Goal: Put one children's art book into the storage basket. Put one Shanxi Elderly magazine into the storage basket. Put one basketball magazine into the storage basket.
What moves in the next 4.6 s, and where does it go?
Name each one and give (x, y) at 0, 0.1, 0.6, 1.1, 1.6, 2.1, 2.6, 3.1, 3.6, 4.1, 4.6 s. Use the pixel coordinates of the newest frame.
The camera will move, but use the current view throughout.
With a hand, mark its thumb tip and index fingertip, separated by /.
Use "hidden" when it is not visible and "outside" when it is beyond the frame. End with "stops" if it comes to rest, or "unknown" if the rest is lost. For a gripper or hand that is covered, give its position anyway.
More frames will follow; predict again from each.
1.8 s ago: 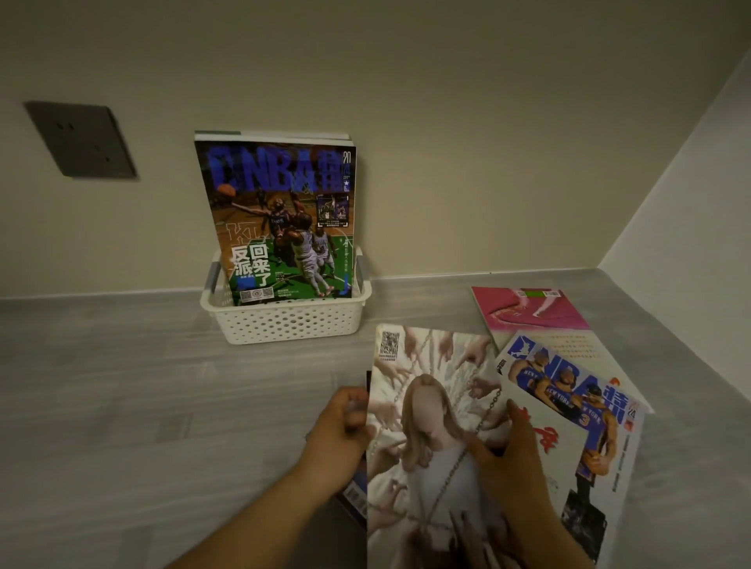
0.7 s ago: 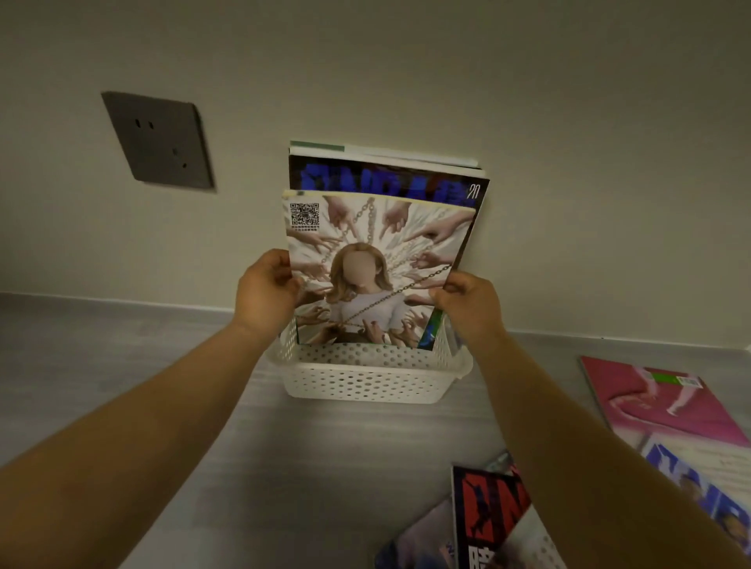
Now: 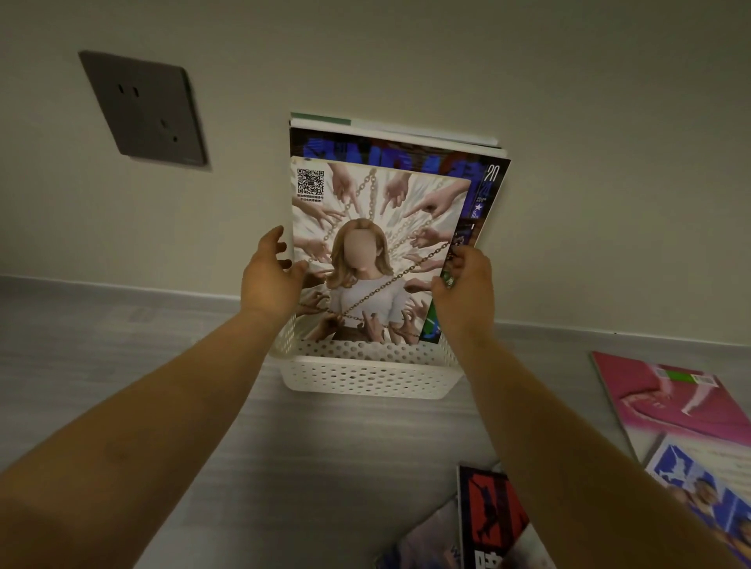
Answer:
art book with girl and chains cover: (371, 256) (371, 256) (391, 304) (391, 304) (391, 304) (391, 304) (391, 304) hidden hidden hidden hidden
Shanxi Elderly magazine with autumn forest cover: (528, 555) (528, 555) (528, 555) outside outside (523, 419) (402, 190) (378, 248) (381, 251) (387, 251) (401, 280)
dark NBA magazine with Clippers player: (489, 514) (489, 514) (489, 514) (489, 514) (489, 514) (489, 514) (489, 514) (489, 514) (489, 514) (489, 514) outside
left hand: (301, 257)/(277, 223) (303, 258)/(279, 222) (326, 400)/(323, 352) outside/(482, 555) outside (446, 473)/(473, 471) (301, 228)/(292, 233) (297, 273)/(288, 273) (295, 270)/(295, 256) (315, 304)/(299, 266) outside/(474, 530)
right hand: (438, 275)/(451, 245) (437, 277)/(448, 238) (501, 378)/(514, 321) outside outside (657, 552)/(643, 506) (504, 253)/(495, 233) (450, 286)/(443, 276) (459, 284)/(465, 262) (483, 310)/(522, 264) outside

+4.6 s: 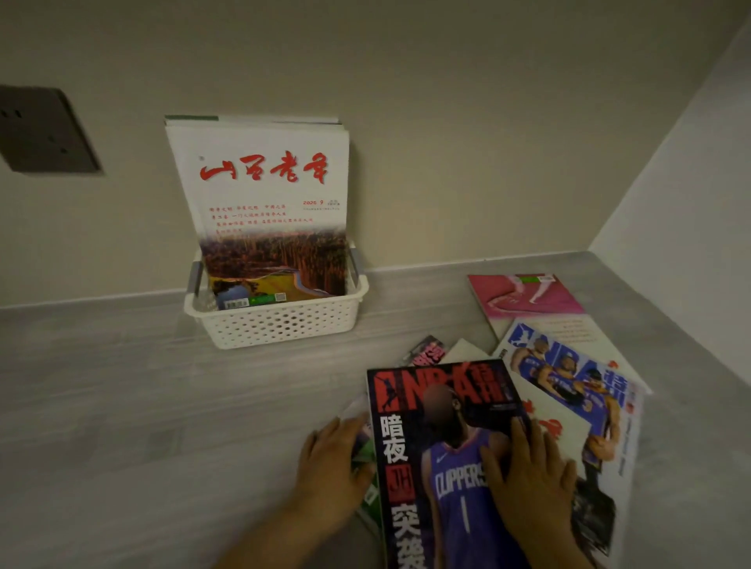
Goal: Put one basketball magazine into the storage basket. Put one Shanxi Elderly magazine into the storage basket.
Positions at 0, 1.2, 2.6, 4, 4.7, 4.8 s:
dark NBA magazine with Clippers player: (452, 469) (396, 403) (276, 222) stops
Shanxi Elderly magazine with green pond cover: (549, 425) (549, 425) (549, 425) (456, 479) (495, 467) (496, 458)
left hand: (376, 450)/(370, 397) (332, 359)/(338, 340) (198, 219)/(196, 207) (339, 485)/(343, 438) (418, 418)/(419, 408) (425, 411)/(434, 394)
right hand: (484, 436)/(519, 407) (468, 405)/(464, 382) (335, 219)/(337, 217) (500, 442)/(522, 407) (522, 443)/(512, 396) (508, 427)/(531, 392)

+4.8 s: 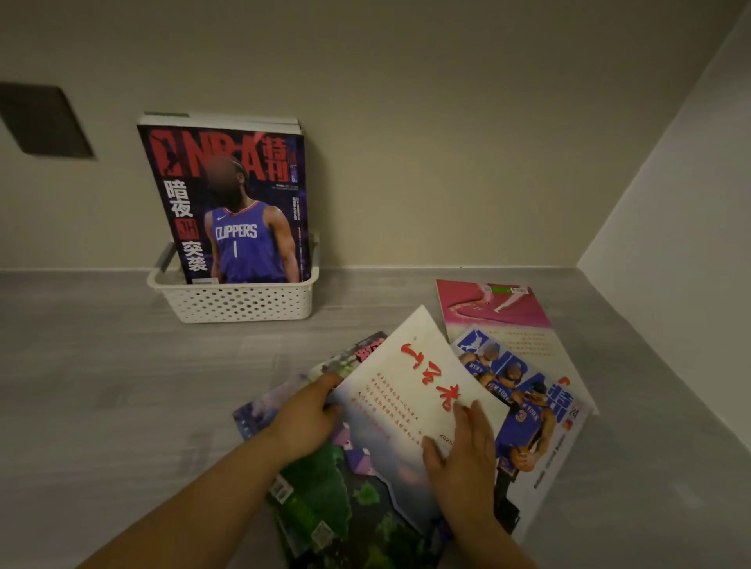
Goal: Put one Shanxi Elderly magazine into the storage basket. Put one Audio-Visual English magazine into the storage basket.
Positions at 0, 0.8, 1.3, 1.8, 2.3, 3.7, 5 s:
Shanxi Elderly magazine with green pond cover: (387, 446) (233, 145) (239, 210) (242, 212) (232, 206) (231, 138) (231, 138)
Audio-Visual English magazine with woman on cover: (299, 389) (299, 389) (299, 389) (299, 389) (299, 389) (249, 351) (232, 223)
left hand: (337, 396)/(353, 382) (134, 173)/(141, 172) (171, 226)/(172, 226) (171, 227)/(164, 232) (174, 243)/(162, 243) (167, 346)/(181, 337) (164, 242)/(167, 242)
right hand: (422, 424)/(458, 395) (306, 200)/(298, 189) (297, 242)/(296, 239) (302, 242)/(302, 237) (321, 260)/(322, 251) (360, 360)/(385, 349) (278, 252)/(283, 250)

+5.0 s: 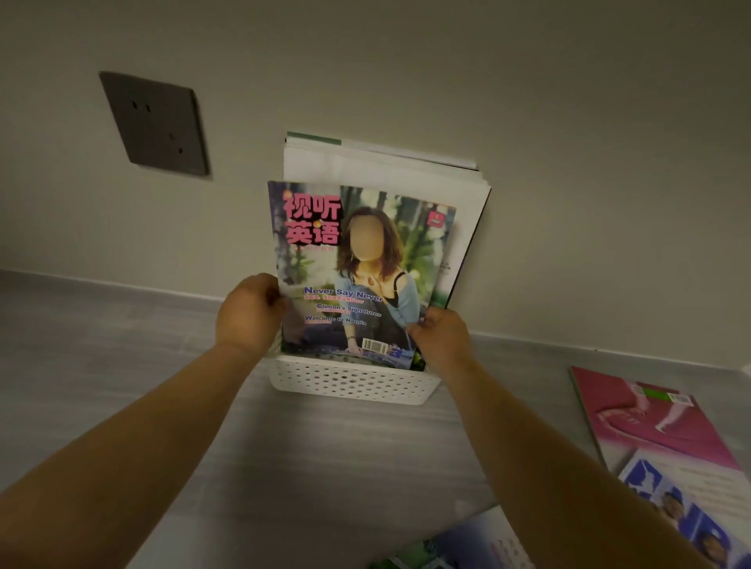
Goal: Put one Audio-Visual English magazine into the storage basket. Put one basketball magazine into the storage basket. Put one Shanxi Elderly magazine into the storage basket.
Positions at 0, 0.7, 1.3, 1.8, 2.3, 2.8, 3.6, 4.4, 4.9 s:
white NBA magazine with three Knicks players: (683, 516) (683, 516) outside outside outside (557, 487) (380, 248) (372, 267) (372, 275)
left hand: (278, 293)/(277, 289) (353, 452)/(382, 458) outside/(583, 564) outside outside (426, 471)/(428, 410) (282, 263)/(282, 255) (286, 275)/(284, 274) (339, 434)/(347, 413)
right hand: (409, 321)/(410, 315) (606, 504)/(594, 473) outside outside outside outside/(719, 478) (453, 260)/(446, 242) (453, 290)/(452, 276) (552, 497)/(561, 460)

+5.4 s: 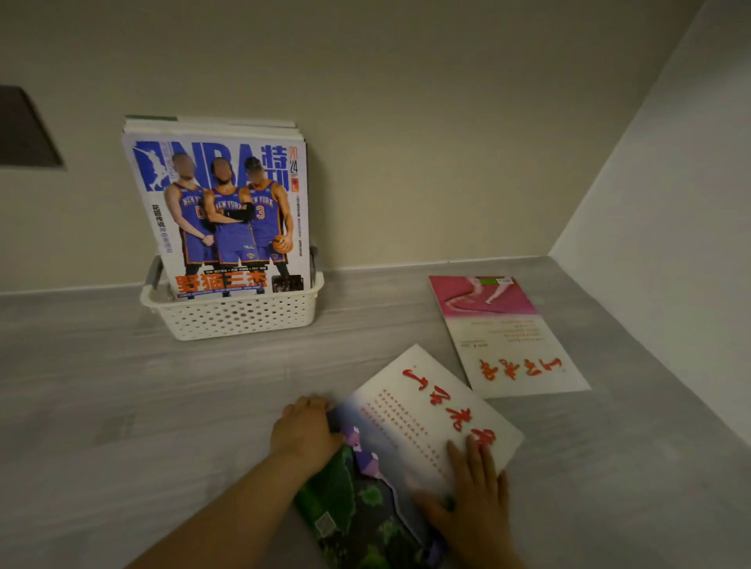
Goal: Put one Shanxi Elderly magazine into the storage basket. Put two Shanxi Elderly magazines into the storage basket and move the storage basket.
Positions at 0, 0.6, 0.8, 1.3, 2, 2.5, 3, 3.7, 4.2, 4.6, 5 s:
Shanxi Elderly magazine with green pond cover: (401, 463) (394, 421) (356, 348) (215, 164) (238, 224) (228, 222) stops
Shanxi Elderly magazine with pink cover: (501, 328) (501, 328) (501, 328) (501, 328) (501, 328) (501, 328) (502, 335) (506, 332) (485, 361) (437, 414) (438, 417)
left hand: (347, 425)/(331, 397) (324, 401)/(320, 404) (269, 357)/(267, 351) (135, 218)/(134, 204) (162, 255)/(160, 250) (170, 275)/(137, 252) (373, 363)/(390, 349) (485, 333)/(492, 344) (456, 374)/(457, 367) (382, 400)/(367, 378) (390, 404)/(372, 394)
right hand: (418, 504)/(454, 423) (438, 426)/(478, 402) (400, 390)/(400, 353) (303, 195)/(296, 175) (295, 242)/(293, 234) (362, 263)/(365, 245) (524, 364)/(547, 351) (529, 373)/(551, 351) (553, 374)/(563, 363) (495, 399)/(491, 366) (512, 417)/(485, 372)

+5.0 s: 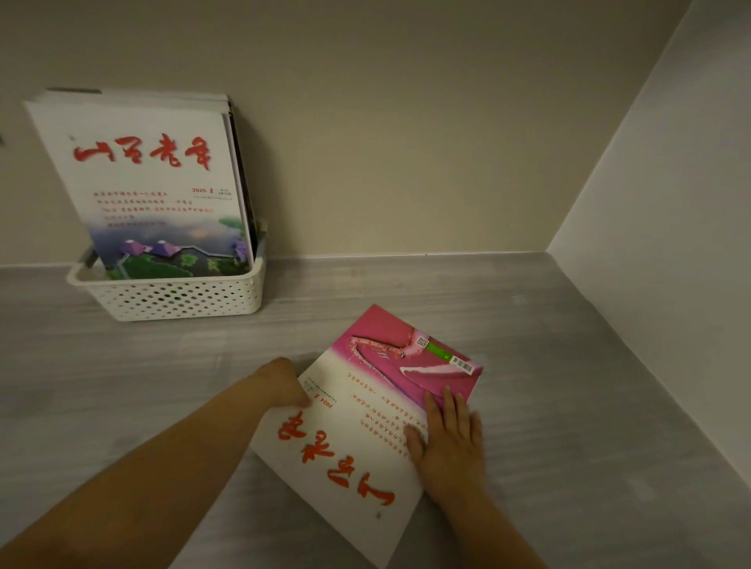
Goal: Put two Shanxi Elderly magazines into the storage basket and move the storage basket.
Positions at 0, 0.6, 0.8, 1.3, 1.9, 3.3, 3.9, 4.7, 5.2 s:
Shanxi Elderly magazine with pink cover: (370, 422) (195, 427) (30, 455) outside outside (110, 174) (94, 165) (449, 348) outside
white perforated storage basket: (176, 294) (176, 294) (176, 294) (176, 294) (176, 294) (181, 300) (177, 304) (398, 462) (596, 559)
left hand: (311, 404)/(300, 391) (258, 347)/(244, 354) (181, 346)/(181, 342) outside (31, 183)/outside (119, 256)/(120, 247) (105, 241)/(106, 247) (358, 340)/(354, 333) (591, 425)/(571, 414)
right hand: (421, 433)/(430, 378) (342, 340)/(378, 278) (253, 332)/(249, 300) (202, 202)/(187, 202) (147, 134)/(131, 125) (229, 258)/(230, 241) (236, 256)/(232, 243) (533, 468)/(542, 432) outside

